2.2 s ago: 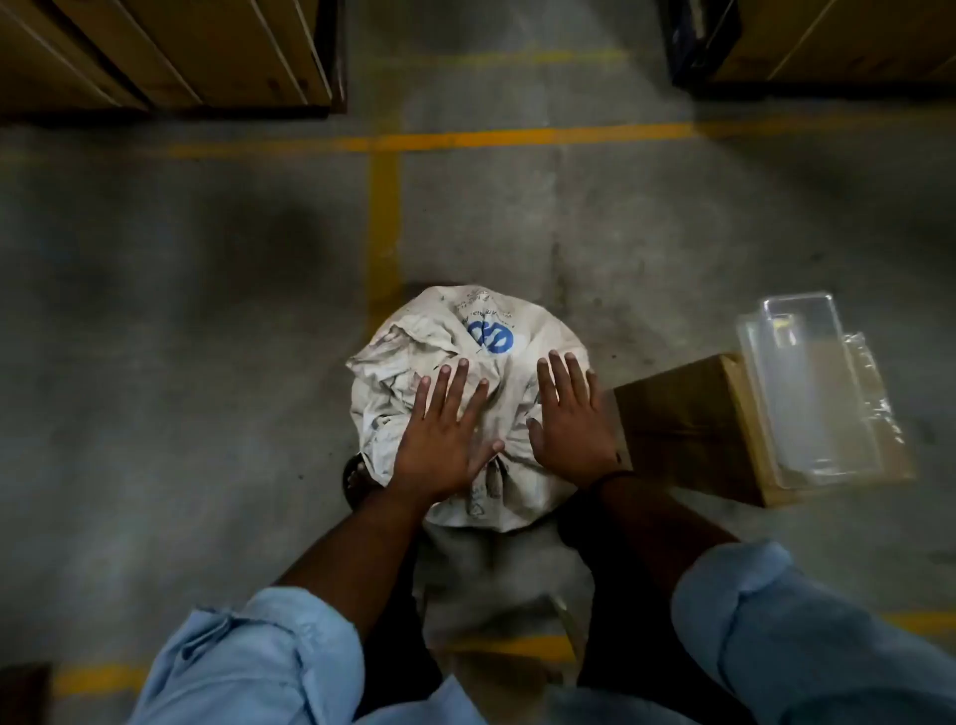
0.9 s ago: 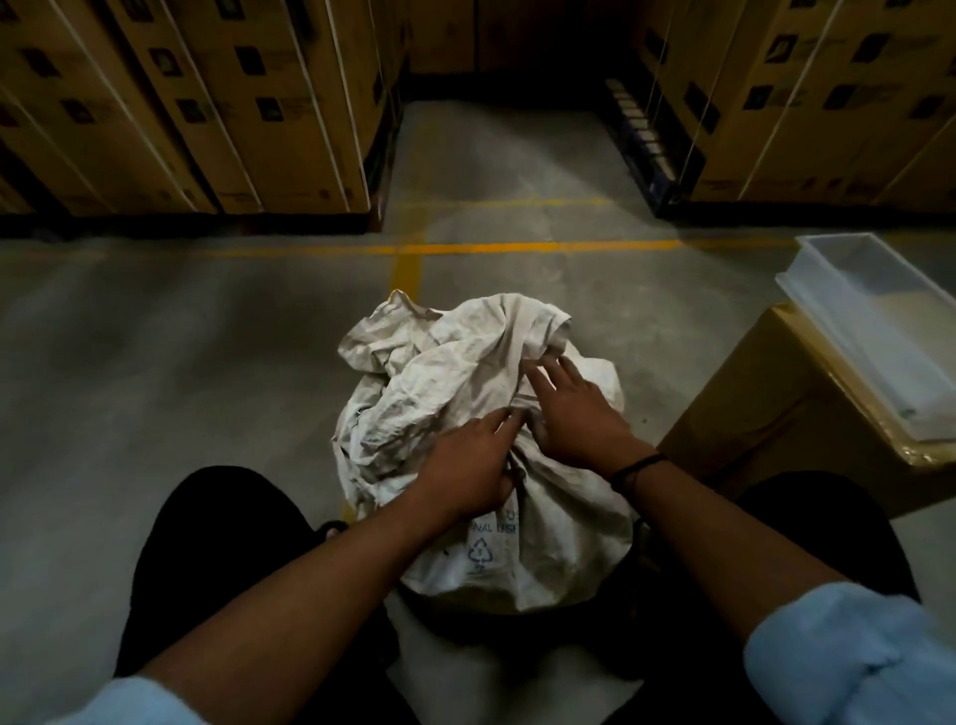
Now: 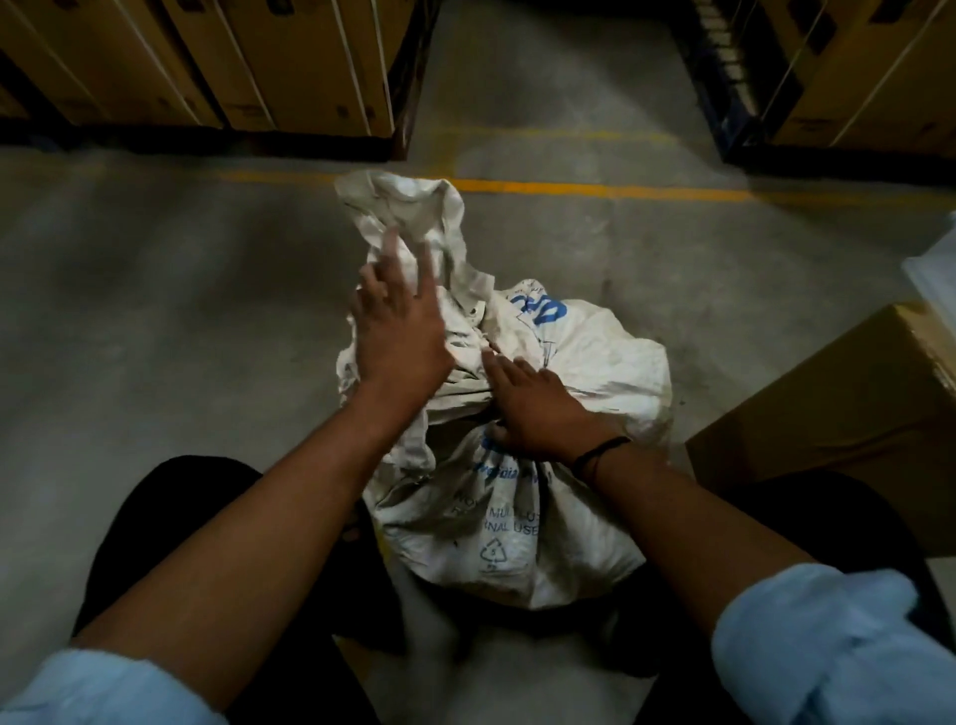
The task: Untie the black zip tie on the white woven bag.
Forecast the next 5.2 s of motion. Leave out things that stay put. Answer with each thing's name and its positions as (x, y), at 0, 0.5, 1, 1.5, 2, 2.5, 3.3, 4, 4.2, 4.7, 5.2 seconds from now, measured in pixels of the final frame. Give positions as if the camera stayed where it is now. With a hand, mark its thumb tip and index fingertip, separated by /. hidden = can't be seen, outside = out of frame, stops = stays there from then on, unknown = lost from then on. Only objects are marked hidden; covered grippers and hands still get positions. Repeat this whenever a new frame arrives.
black zip tie: hidden (501, 392) (514, 372) (514, 362) (527, 365) (523, 367) (492, 381) stops
left hand: (438, 329)/(424, 244) (488, 405)/(494, 346) (501, 376)/(512, 359) (505, 358)/(509, 359) (522, 336)/(530, 330) (494, 397)/(503, 401) (493, 377)/(487, 393) (479, 390)/(459, 388) stops
right hand: (488, 434)/(488, 349) (510, 403)/(506, 392) (514, 373)/(509, 379) (521, 353)/(528, 368) (528, 346)/(527, 348) (531, 362)/(534, 372) (532, 406)/(498, 379) (488, 376)/(511, 370) stops

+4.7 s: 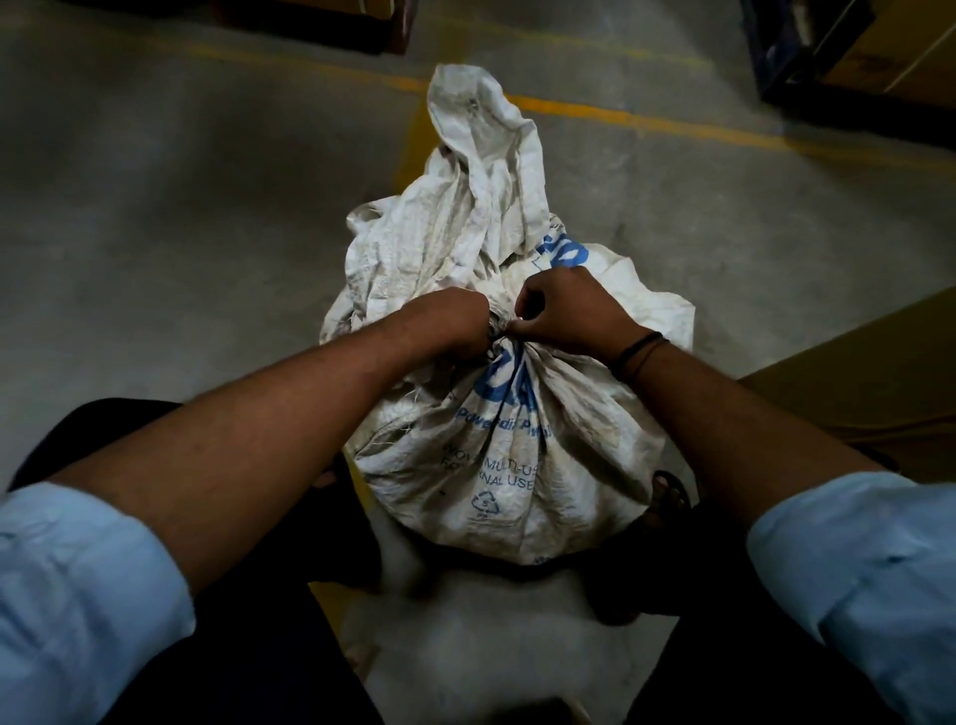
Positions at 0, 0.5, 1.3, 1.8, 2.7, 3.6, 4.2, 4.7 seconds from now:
black zip tie: (500, 329) (501, 331) (508, 332) (513, 330) (520, 330) (513, 330) (521, 325) (521, 324)
left hand: (479, 342)/(469, 334) (483, 342)/(472, 337) (489, 335)/(494, 331) (497, 332)/(506, 321) (521, 332)/(511, 328) (507, 338)/(501, 339) (509, 326)/(514, 318) (504, 331)/(509, 323)
right hand: (508, 329)/(524, 320) (508, 329)/(526, 320) (521, 325)/(532, 321) (520, 322)/(535, 318) (522, 326)/(530, 318) (522, 326)/(530, 321) (530, 322)/(536, 324) (539, 316)/(537, 319)

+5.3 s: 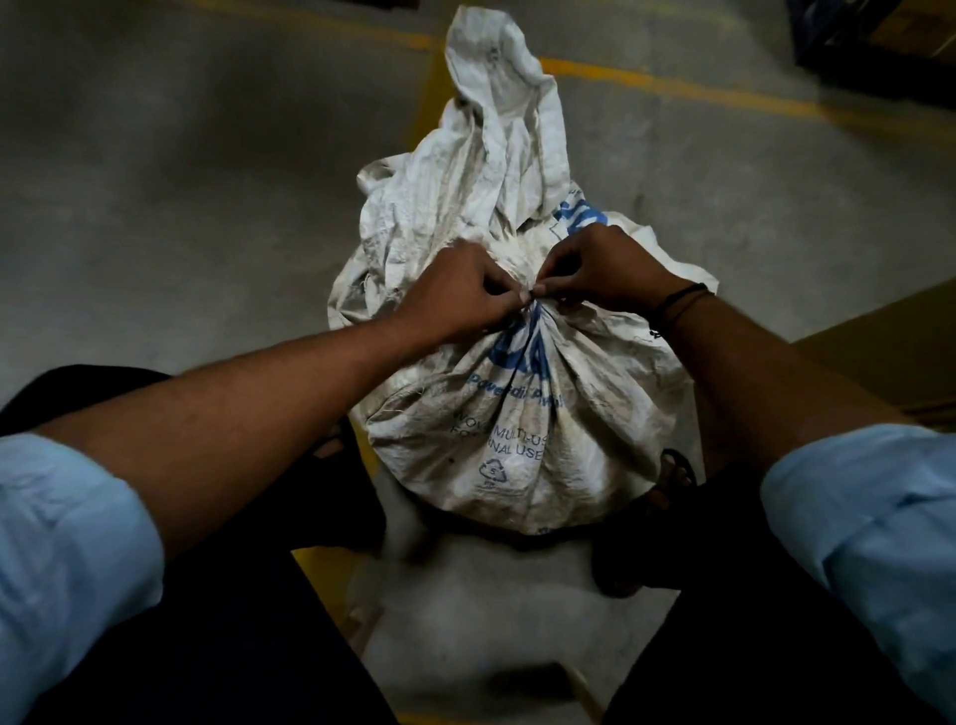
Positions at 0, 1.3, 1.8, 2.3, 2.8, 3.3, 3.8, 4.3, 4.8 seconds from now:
left hand: (530, 294)/(523, 300) (510, 292)/(525, 287) (518, 296)/(528, 290) (505, 302)/(520, 301) (506, 312)/(517, 301) (504, 318)/(508, 315) (517, 313)/(519, 314) (511, 306)/(513, 304) (516, 301)/(515, 293)

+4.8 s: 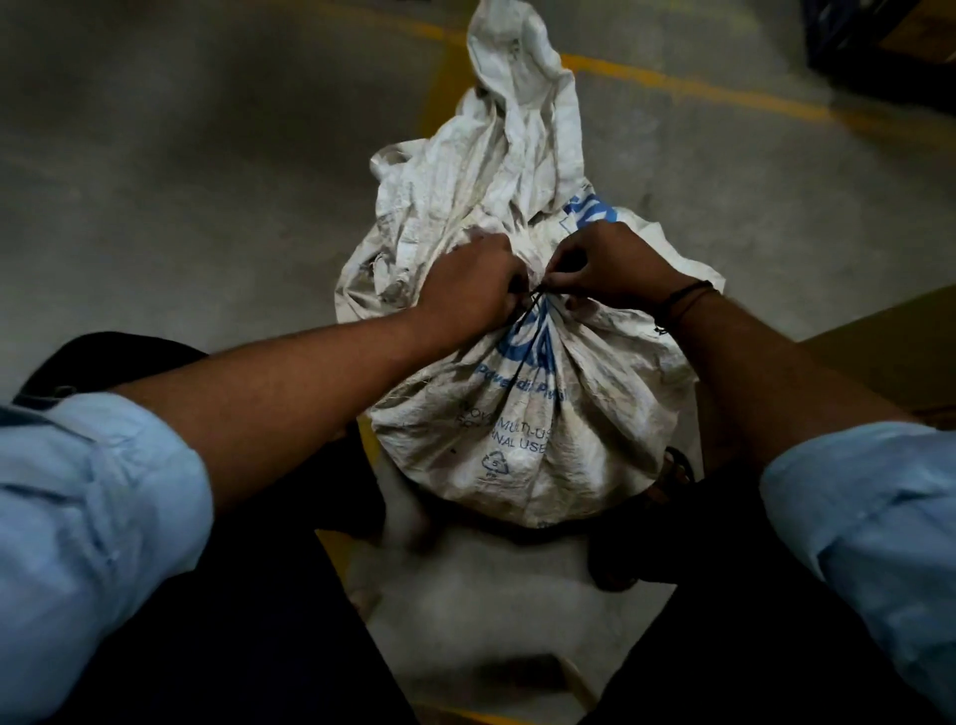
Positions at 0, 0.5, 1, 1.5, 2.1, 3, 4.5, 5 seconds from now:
black zip tie: (535, 292) (534, 287) (531, 290) (531, 288) (530, 288) (540, 284) (646, 191) (795, 187)
left hand: (524, 291)/(523, 283) (518, 295)/(510, 289) (528, 309)/(503, 293) (521, 308)/(497, 305) (519, 298)/(496, 306) (509, 305)/(506, 303) (636, 165)/(639, 183) (764, 88)/(759, 102)
right hand: (546, 285)/(556, 284) (546, 283)/(554, 282) (546, 283)/(553, 283) (544, 284)/(553, 283) (544, 283)/(554, 284) (569, 280)/(554, 281) (658, 211)/(641, 230) (835, 253)/(814, 278)

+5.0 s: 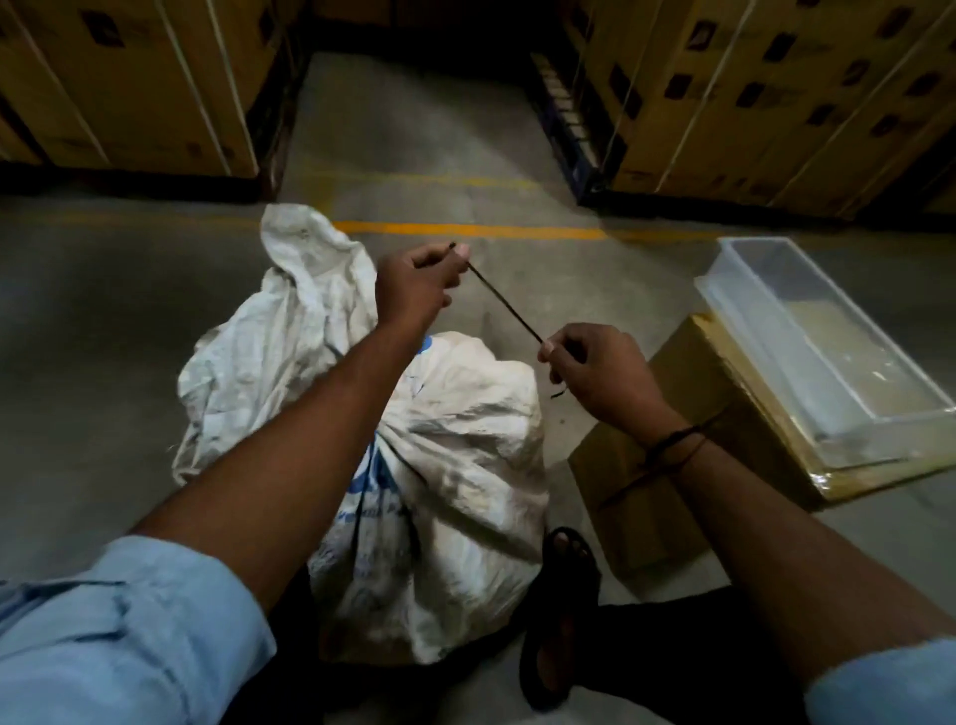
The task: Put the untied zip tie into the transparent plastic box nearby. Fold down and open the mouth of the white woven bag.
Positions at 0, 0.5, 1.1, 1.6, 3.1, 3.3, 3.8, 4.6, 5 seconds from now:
black zip tie: (506, 305) (880, 268) (870, 334) hidden hidden hidden hidden (797, 353) (797, 353)
left hand: (464, 248)/(463, 257) (751, 176)/(739, 190) (806, 271)/(782, 255) (794, 253)/(771, 241) (263, 354)/(250, 340) (269, 361)/(248, 350) (262, 333)/(262, 307) (365, 321)/(368, 288) (321, 329)/(340, 315)
right hand: (547, 342)/(544, 362) (876, 325)/(874, 334) (898, 372)/(888, 381) (869, 348)/(863, 352) (320, 376)/(304, 362) (310, 349)/(305, 340) (354, 326)/(323, 280) (448, 309)/(456, 319) (395, 365)/(413, 308)

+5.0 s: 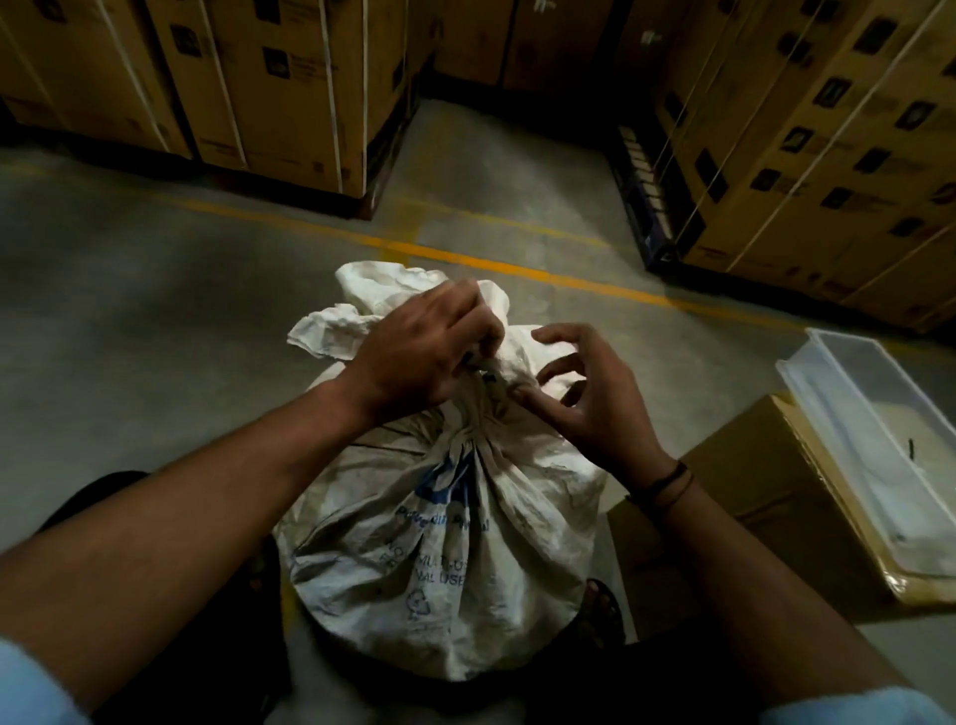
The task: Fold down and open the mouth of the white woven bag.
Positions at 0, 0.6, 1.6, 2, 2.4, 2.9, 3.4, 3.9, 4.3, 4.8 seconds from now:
white woven bag with blue print: (445, 471) (457, 469) (445, 460) (441, 464) (449, 468) (444, 467) (456, 465) (467, 463) (448, 466) (452, 449)
left hand: (465, 344)/(486, 335) (502, 363)/(496, 293) (492, 335)/(498, 249) (420, 299)/(464, 238) (479, 395)/(472, 335) (443, 344)/(480, 318) (437, 302)/(455, 289) (500, 387)/(491, 347) (444, 365)/(461, 330) (445, 303)/(460, 272)
right hand: (517, 387)/(541, 341) (537, 341)/(544, 343) (561, 314)/(531, 280) (508, 333)/(507, 285) (537, 378)/(547, 354) (538, 382)/(522, 333) (491, 382)/(507, 364) (540, 391)/(550, 370) (517, 460)/(524, 379) (567, 351)/(562, 309)

